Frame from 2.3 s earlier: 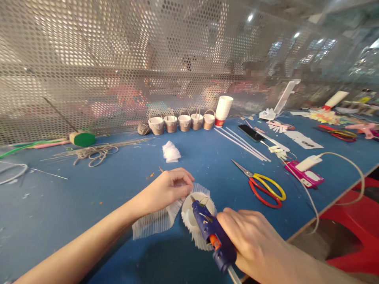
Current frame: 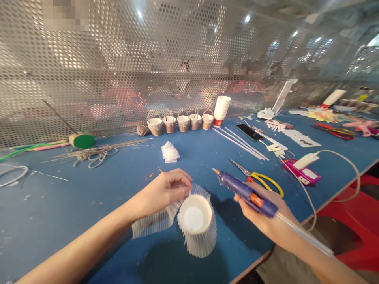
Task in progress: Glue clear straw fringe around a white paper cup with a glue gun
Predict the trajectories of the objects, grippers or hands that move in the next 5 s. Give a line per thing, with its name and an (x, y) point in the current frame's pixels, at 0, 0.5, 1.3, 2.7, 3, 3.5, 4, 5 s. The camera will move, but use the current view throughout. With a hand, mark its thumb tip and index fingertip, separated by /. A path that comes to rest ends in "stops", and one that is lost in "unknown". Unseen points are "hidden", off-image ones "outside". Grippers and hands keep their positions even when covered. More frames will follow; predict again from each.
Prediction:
blue hot glue gun: (246, 192) (228, 176) stops
clear pleated fringe strip: (161, 219) (163, 222) (165, 223) (171, 226) (172, 227) stops
left hand: (191, 191)/(191, 195) (188, 194)/(191, 197) (185, 194)/(189, 191) (187, 197)/(183, 202) stops
right hand: (242, 199)/(238, 198) (224, 183)/(228, 186) (205, 200)/(203, 199) (208, 200)/(208, 206) (207, 200)/(207, 205) (202, 194)/(200, 199) (198, 198)/(192, 183) (197, 196)/(193, 192)

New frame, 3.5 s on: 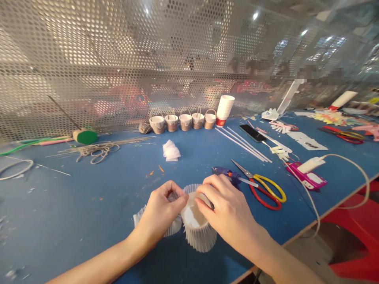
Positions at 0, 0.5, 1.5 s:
right hand: (201, 195)/(199, 199) (197, 198)/(191, 182) (197, 196)/(193, 192)

